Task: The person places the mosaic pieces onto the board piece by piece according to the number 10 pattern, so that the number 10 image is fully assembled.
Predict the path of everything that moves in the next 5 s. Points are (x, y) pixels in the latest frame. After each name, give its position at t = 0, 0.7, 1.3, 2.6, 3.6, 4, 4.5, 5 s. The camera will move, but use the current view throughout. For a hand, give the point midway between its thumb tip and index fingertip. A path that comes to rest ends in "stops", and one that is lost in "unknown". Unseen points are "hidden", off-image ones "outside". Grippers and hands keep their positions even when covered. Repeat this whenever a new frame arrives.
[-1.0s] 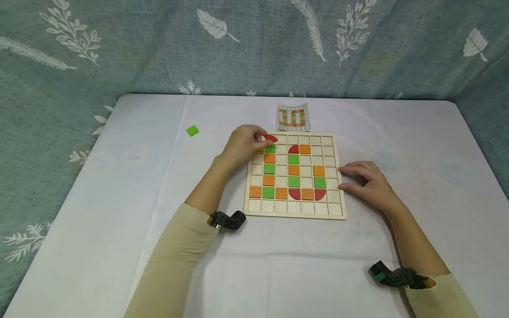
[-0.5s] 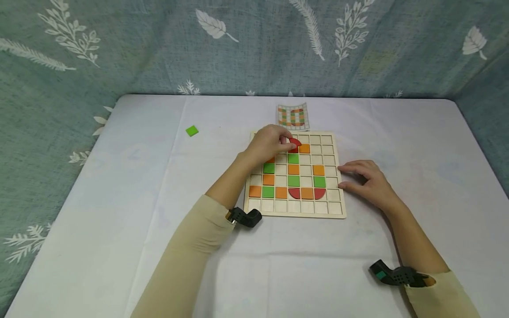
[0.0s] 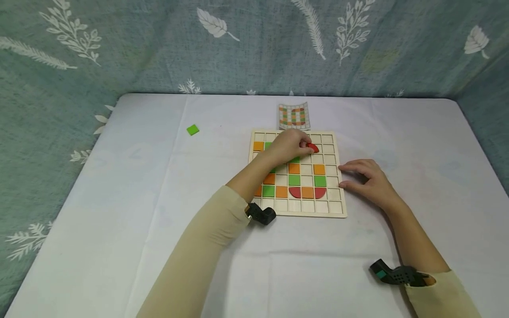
green square mosaic piece: (193, 130) (193, 130) (193, 130) (193, 130) (193, 130) (195, 132) (205, 143) (224, 154)
left hand: (303, 148) (306, 147) (294, 144) (225, 134) (183, 130) (186, 133) (195, 144) (214, 156)

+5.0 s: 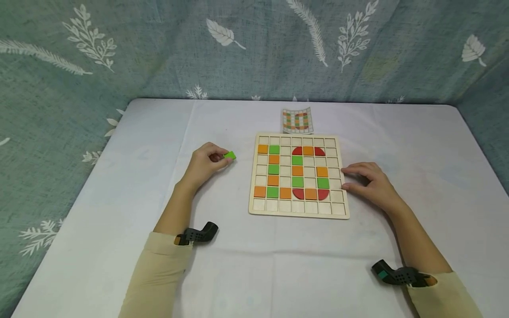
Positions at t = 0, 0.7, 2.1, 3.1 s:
green square mosaic piece: (230, 155) (255, 157) (314, 162) (321, 163)
left hand: (220, 157) (246, 159) (305, 162) (304, 159)

